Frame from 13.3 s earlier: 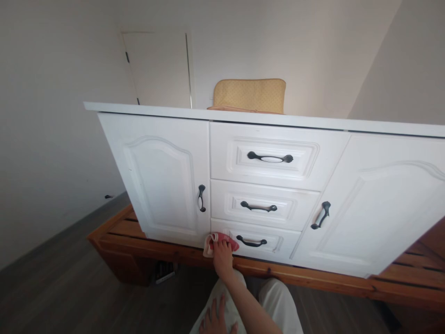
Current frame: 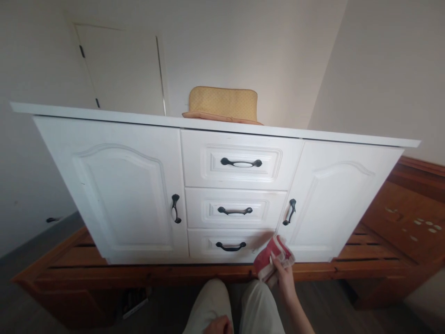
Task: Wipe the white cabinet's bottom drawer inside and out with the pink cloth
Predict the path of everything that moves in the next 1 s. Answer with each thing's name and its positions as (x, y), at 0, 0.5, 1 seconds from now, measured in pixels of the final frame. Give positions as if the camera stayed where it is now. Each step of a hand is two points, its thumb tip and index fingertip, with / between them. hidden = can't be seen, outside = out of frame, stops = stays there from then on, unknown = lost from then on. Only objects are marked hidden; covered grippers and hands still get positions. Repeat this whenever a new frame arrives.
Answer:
pink patterned cloth: (272, 258) (253, 309) (256, 308)
right hand: (273, 260)/(274, 254) (265, 304)/(256, 301) (264, 308)/(256, 303)

